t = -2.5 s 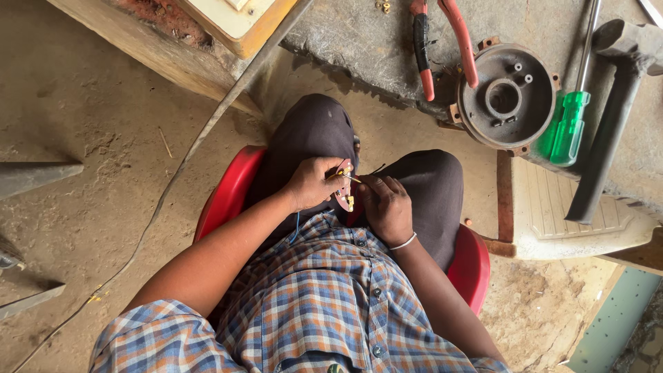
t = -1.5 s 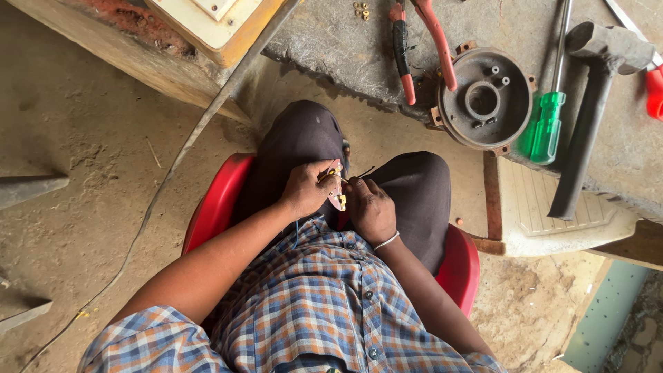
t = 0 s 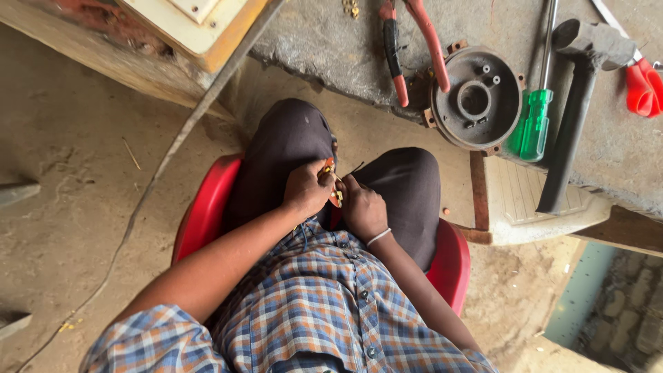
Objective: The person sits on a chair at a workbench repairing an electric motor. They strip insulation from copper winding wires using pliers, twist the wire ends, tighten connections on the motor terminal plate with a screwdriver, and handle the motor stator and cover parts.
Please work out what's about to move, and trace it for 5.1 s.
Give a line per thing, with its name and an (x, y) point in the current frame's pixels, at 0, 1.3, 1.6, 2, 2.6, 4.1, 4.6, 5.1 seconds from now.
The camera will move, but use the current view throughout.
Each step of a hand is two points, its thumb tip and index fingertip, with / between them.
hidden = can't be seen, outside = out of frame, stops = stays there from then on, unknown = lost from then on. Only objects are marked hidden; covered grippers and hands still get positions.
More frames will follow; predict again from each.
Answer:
terminal plate with blue and yellow wires: (334, 184) (356, 119) (344, 153) (346, 90) (367, 91) (376, 79) (383, 82) (386, 84)
yellow tester screwdriver: (338, 178) (452, 107) (399, 109) (392, 76) (404, 106) (435, 59) outside (434, 15)
left hand: (332, 171)/(332, 163) (359, 99)/(387, 82) (350, 123)/(363, 81) (351, 64)/(352, 72) (360, 95)/(362, 73) (375, 94)/(370, 63) (379, 97)/(369, 75) (385, 106)/(375, 76)
right hand: (339, 186)/(344, 184) (430, 120)/(438, 77) (374, 127)/(366, 108) (365, 96)/(370, 79) (383, 109)/(385, 69) (421, 65)/(422, 41) (439, 6)/outside (417, 25)/outside

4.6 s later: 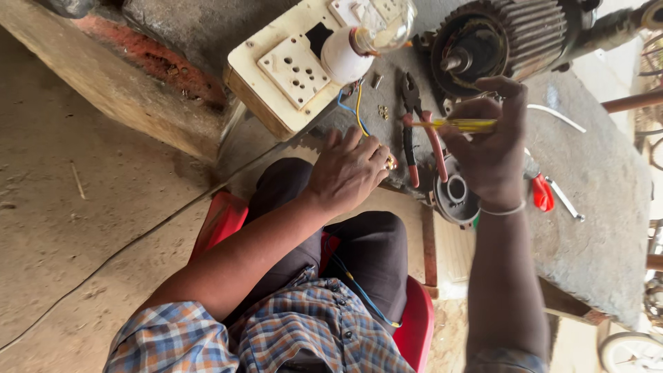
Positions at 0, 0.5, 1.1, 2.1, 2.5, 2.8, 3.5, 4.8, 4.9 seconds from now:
terminal plate with blue and yellow wires: (388, 162) (389, 163) (385, 155) (396, 158) (397, 158) (390, 162) (381, 171) (370, 165) (368, 163)
yellow tester screwdriver: (456, 124) (442, 130) (423, 125) (409, 120) (403, 117) (410, 125) (370, 128) (354, 161) (350, 160)
red-handled pliers: (416, 119) (416, 119) (416, 119) (416, 119) (416, 119) (443, 113) (425, 140) (417, 123) (417, 122)
left hand: (384, 172)/(378, 154) (387, 179)/(381, 155) (386, 163)/(383, 148) (404, 145)/(395, 137) (400, 143)/(393, 142) (399, 148)/(392, 141) (375, 149)/(367, 151) (370, 161)/(365, 155) (364, 158)/(362, 151)
right hand: (446, 125)/(480, 94) (429, 133)/(456, 101) (411, 133)/(436, 99) (404, 132)/(417, 88) (408, 180)/(419, 108) (421, 163)/(432, 125) (390, 188)/(405, 146) (394, 159)/(396, 127) (393, 159)/(396, 126)

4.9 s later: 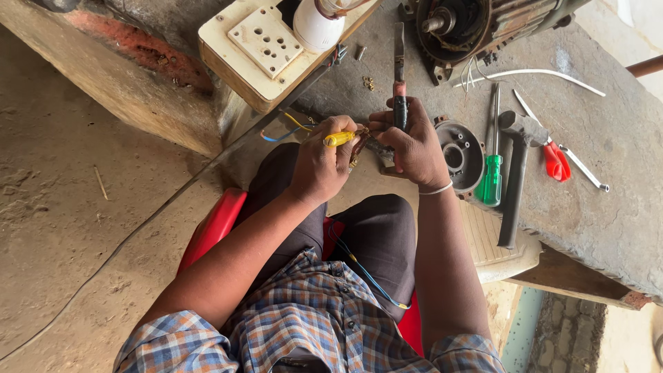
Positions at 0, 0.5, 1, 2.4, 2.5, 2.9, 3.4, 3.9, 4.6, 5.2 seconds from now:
terminal plate with blue and yellow wires: (360, 141) (359, 141) (358, 139) (361, 136) (361, 136) (362, 138) (364, 138) (389, 80) (394, 99) (402, 103)
yellow tester screwdriver: (341, 138) (345, 132) (336, 127) (340, 123) (339, 123) (346, 122) (360, 111) (430, 109) (424, 115) (424, 119)
red-handled pliers: (400, 88) (400, 92) (401, 99) (399, 95) (397, 95) (391, 102) (402, 98) (501, 102) (532, 128) (537, 126)
left hand: (355, 134)/(352, 128) (357, 131)/(356, 121) (353, 130)/(354, 122) (357, 128)/(356, 123) (356, 128)/(357, 125) (358, 127)/(358, 121) (365, 124)/(369, 118) (392, 114)/(399, 110) (380, 119)/(376, 111) (402, 119)/(405, 115)
right hand: (387, 135)/(389, 103) (386, 134)/(387, 103) (388, 132)/(387, 102) (392, 138)/(383, 106) (392, 137)/(383, 105) (389, 141)/(385, 101) (398, 130)/(404, 99) (418, 135)/(438, 100) (433, 114)/(464, 112) (434, 116)/(462, 113)

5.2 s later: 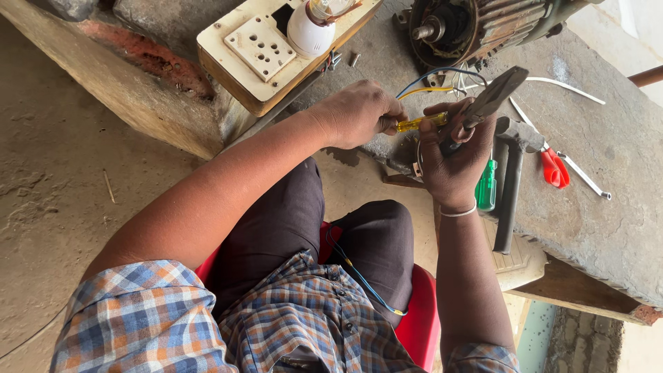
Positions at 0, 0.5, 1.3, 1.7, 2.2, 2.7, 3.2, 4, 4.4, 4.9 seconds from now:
red-handled pliers: (477, 112) (472, 112) (468, 105) (469, 106) (463, 104) (490, 96) (466, 115) (478, 107) (480, 113) (479, 117)
right hand: (426, 121)/(452, 118) (426, 121)/(453, 112) (426, 118)/(450, 113) (427, 117)/(452, 112) (426, 118)/(447, 106) (439, 121)/(466, 111) (466, 148)/(472, 122) (470, 143)/(485, 120) (471, 149)/(484, 128) (472, 153)/(483, 132)

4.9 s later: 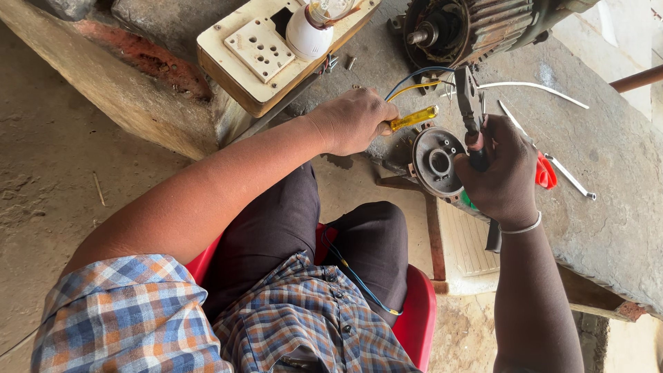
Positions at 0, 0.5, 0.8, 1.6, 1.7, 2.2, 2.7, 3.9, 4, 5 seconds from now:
red-handled pliers: (471, 119) (460, 122) (456, 122) (446, 123) (459, 114) (459, 114) (456, 117) (451, 114) (446, 118) (463, 113)
right hand: (465, 154)/(475, 134) (458, 157)/(471, 131) (455, 154)/(465, 128) (457, 151)/(461, 130) (460, 148)/(467, 126) (460, 146)/(470, 128) (459, 155)/(469, 128) (462, 150)/(468, 126) (460, 149)/(466, 127) (467, 147)/(473, 126)

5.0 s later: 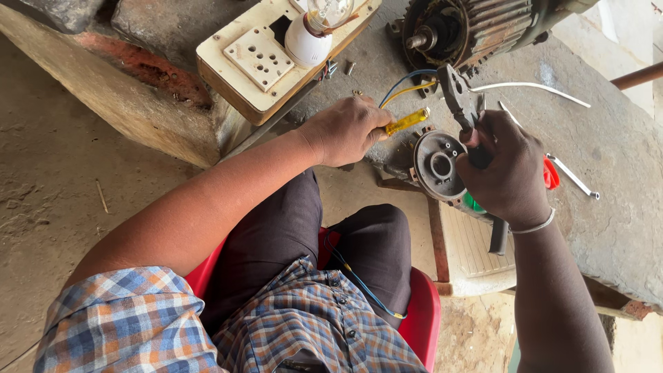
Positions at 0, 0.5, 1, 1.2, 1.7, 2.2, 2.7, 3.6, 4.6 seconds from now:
red-handled pliers: (463, 116) (463, 116) (466, 115) (469, 113) (455, 121) (460, 119) (454, 122) (456, 119) (535, 118)
right hand: (468, 150)/(474, 129) (465, 155)/(471, 133) (467, 151)/(473, 129) (469, 148)/(473, 124) (460, 156)/(470, 130) (465, 152)/(474, 127) (460, 158)/(469, 132) (462, 153)/(473, 127) (516, 150)/(541, 131)

